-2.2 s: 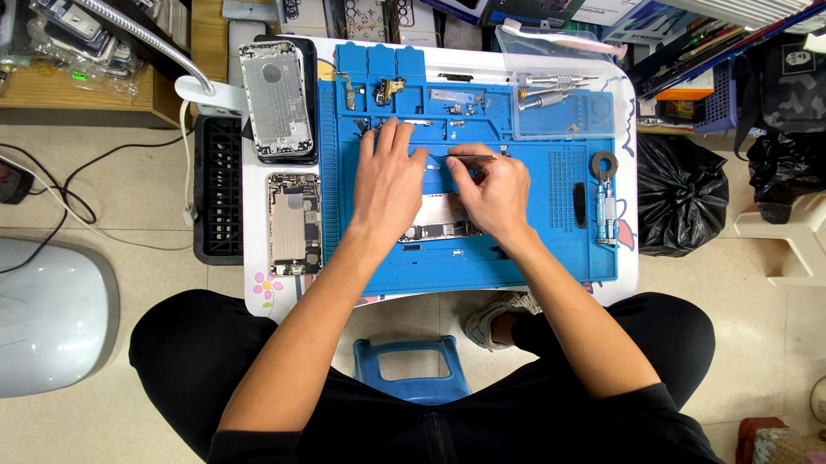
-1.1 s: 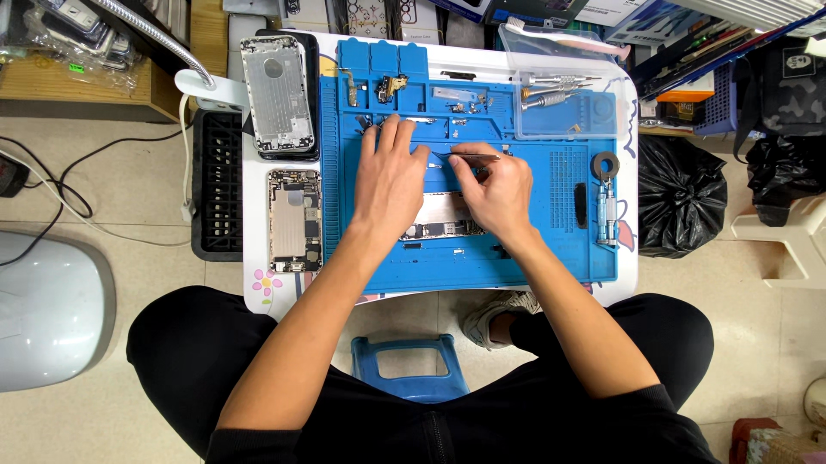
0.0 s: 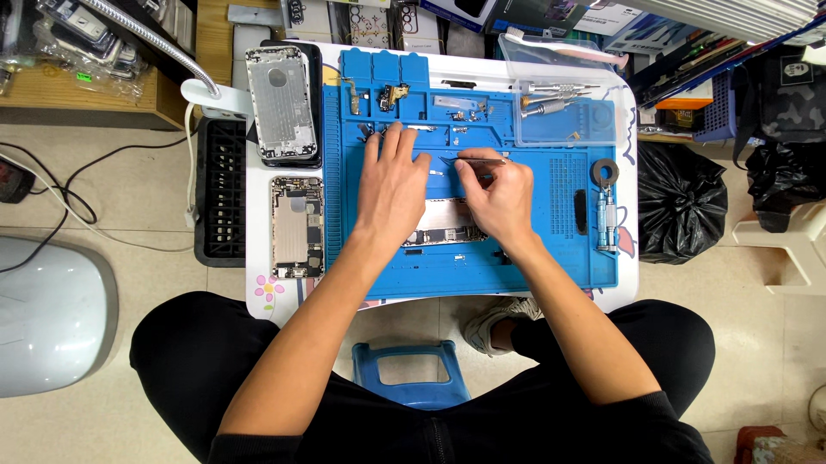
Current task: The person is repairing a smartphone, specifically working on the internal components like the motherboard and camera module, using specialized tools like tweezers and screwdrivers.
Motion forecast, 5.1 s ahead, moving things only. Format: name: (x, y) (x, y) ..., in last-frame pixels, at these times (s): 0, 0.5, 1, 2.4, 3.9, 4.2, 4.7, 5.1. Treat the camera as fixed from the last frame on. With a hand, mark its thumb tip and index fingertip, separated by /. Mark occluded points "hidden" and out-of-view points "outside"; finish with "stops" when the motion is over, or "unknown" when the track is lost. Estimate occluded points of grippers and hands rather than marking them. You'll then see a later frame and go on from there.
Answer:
curved metal tweezers: (475, 160) (476, 161) (486, 160) (581, 220) (563, 208) (517, 219) (499, 220) (497, 220)
left hand: (412, 178)/(423, 163) (413, 179)/(437, 160) (415, 179)/(438, 163) (453, 237)/(458, 237) (471, 239)/(471, 215) stops
right hand: (462, 163)/(457, 159) (462, 165)/(458, 160) (473, 162)/(470, 154) (572, 214)/(573, 199) (561, 210)/(555, 191) (516, 210)/(506, 207) (495, 216)/(495, 215) (493, 218)/(494, 216)

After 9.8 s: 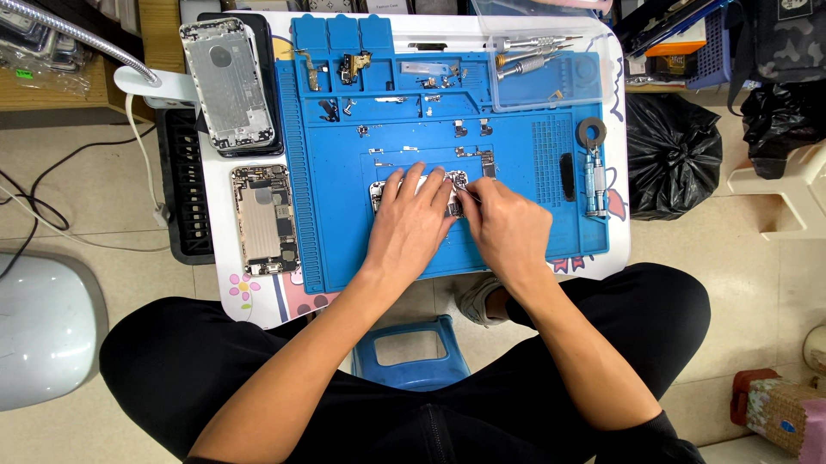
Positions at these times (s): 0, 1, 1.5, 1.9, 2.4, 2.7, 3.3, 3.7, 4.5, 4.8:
curved metal tweezers: (472, 196) (546, 184) (551, 197) (551, 197) (551, 197) (551, 197) hidden hidden hidden hidden
light blue precision screwdriver: (590, 182) (590, 182) (590, 182) (590, 182) (585, 183) (587, 174) (544, 160) (509, 152) (501, 159) (498, 161)
left hand: (452, 219)/(448, 185) (453, 220)/(453, 188) (453, 219)/(464, 181) (455, 218)/(464, 191) (454, 219)/(461, 189) stops
right hand: (463, 189)/(471, 191) (542, 184)/(547, 178) (599, 168)/(607, 173) (609, 181)/(608, 178) (598, 178)/(604, 183) (585, 181)/(591, 196) (525, 165)/(530, 153) (491, 151)/(500, 149) (486, 162)/(491, 159) (487, 162)/(496, 152)

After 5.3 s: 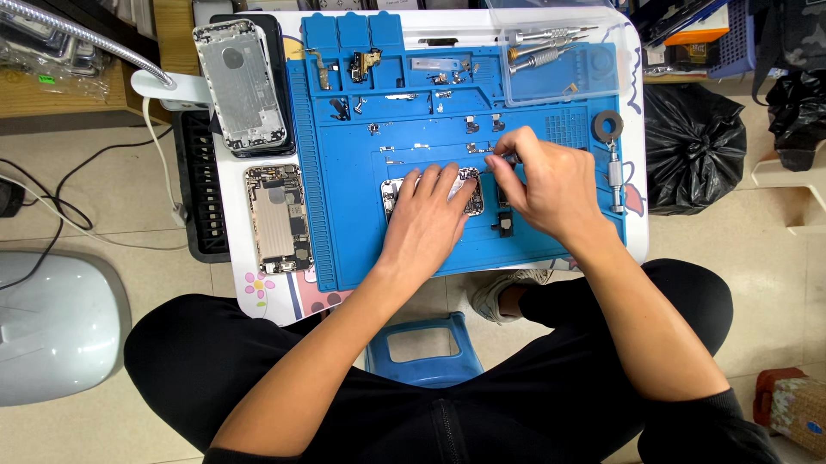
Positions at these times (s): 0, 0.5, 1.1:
left hand: (463, 218)/(470, 185) (463, 216)/(469, 186) (446, 162)/(443, 153)

